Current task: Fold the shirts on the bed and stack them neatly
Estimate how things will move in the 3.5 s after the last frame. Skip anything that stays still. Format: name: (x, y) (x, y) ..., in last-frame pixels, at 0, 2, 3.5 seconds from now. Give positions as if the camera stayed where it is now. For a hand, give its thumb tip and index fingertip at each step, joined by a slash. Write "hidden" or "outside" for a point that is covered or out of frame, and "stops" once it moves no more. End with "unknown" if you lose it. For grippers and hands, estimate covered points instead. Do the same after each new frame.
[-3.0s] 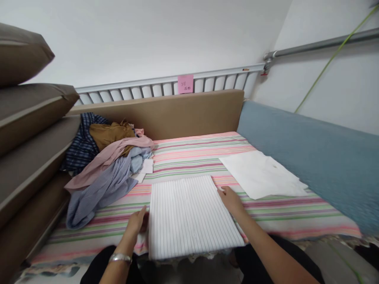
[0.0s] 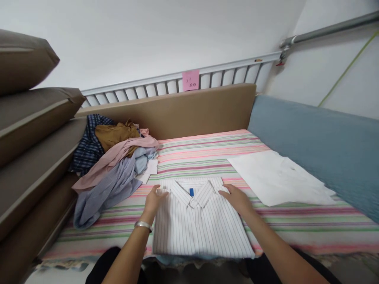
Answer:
white pinstriped shirt: (198, 221) (283, 174) (339, 166)
left hand: (166, 192)/(161, 189) (219, 145)/(211, 146) (251, 149)/(242, 150)
right hand: (222, 191)/(223, 187) (283, 180)/(273, 173) (308, 194)/(306, 193)

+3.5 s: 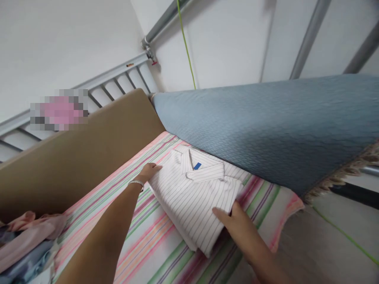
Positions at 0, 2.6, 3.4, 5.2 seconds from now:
white pinstriped shirt: (194, 196) outside stops
pale pink shirt: (30, 239) (30, 239) (30, 239) (65, 265)
left hand: (162, 165)/(158, 170) outside unknown

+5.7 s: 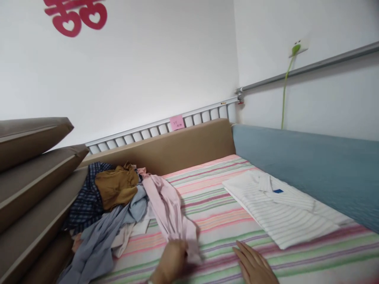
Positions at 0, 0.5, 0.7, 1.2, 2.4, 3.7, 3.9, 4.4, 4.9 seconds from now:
pale pink shirt: (170, 215) outside outside outside outside (170, 280) outside outside outside
left hand: (186, 252)/(188, 254) outside outside outside outside/(145, 283) outside outside outside (131, 281)/outside
right hand: (242, 264)/(233, 249) (240, 280)/(221, 258) outside (211, 271)/(220, 281) (215, 278)/(204, 258) outside (239, 279)/(223, 270) (242, 266)/(230, 252) (231, 251)/(237, 266)

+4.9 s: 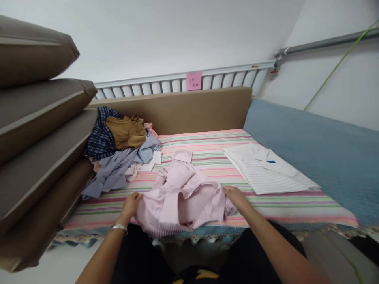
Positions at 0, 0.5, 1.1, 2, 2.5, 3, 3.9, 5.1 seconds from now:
pale pink shirt: (184, 199) (185, 202) (185, 204) (183, 197) (182, 197) (182, 196) (180, 163) (185, 193)
left hand: (142, 193)/(140, 200) (161, 198)/(165, 194) (164, 206)/(166, 197) (146, 185)/(145, 189) unknown

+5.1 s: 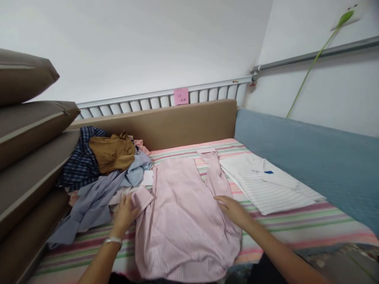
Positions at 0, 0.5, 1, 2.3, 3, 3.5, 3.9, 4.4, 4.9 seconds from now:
pale pink shirt: (184, 217) (181, 210) (181, 210) (181, 210) (181, 210) (181, 210) (181, 210) (181, 210) (184, 204)
left hand: (135, 206)/(132, 195) (122, 196)/(126, 191) (138, 176)/(142, 173) (186, 167)/(185, 162) (168, 184)/(167, 176) (166, 222)/(165, 207) (139, 277)/(136, 268) (159, 274)/(155, 261) (152, 270)/(160, 255)
right hand: (220, 202)/(212, 197) (212, 193)/(207, 191) (209, 190)/(205, 190) (210, 191)/(206, 190) (200, 201)/(194, 193) (228, 187)/(231, 182) (229, 206)/(229, 199) (234, 251)/(224, 226) (217, 267)/(216, 271)

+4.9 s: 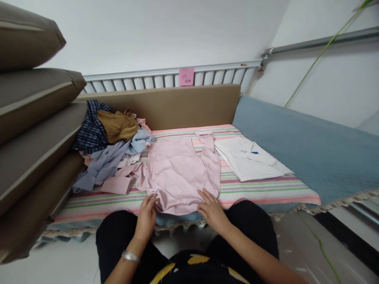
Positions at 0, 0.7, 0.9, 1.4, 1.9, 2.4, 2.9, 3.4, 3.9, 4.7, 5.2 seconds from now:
left hand: (153, 208)/(159, 200) (162, 201)/(163, 203) (177, 212)/(182, 208) (198, 211)/(199, 213) (190, 192)/(186, 195) (191, 195)/(190, 195) (185, 192)/(189, 188) (186, 194)/(190, 193) (184, 192)/(188, 191) (152, 207)/(149, 207) (146, 205)/(145, 212)
right hand: (200, 209)/(199, 211) (193, 191)/(190, 191) (193, 192)/(190, 191) (220, 183)/(217, 184) (217, 186)/(213, 182) (199, 192)/(198, 193) (208, 197)/(201, 188) (217, 187)/(211, 186) (202, 196)/(204, 200) (199, 209)/(195, 209) (198, 210)/(196, 211)

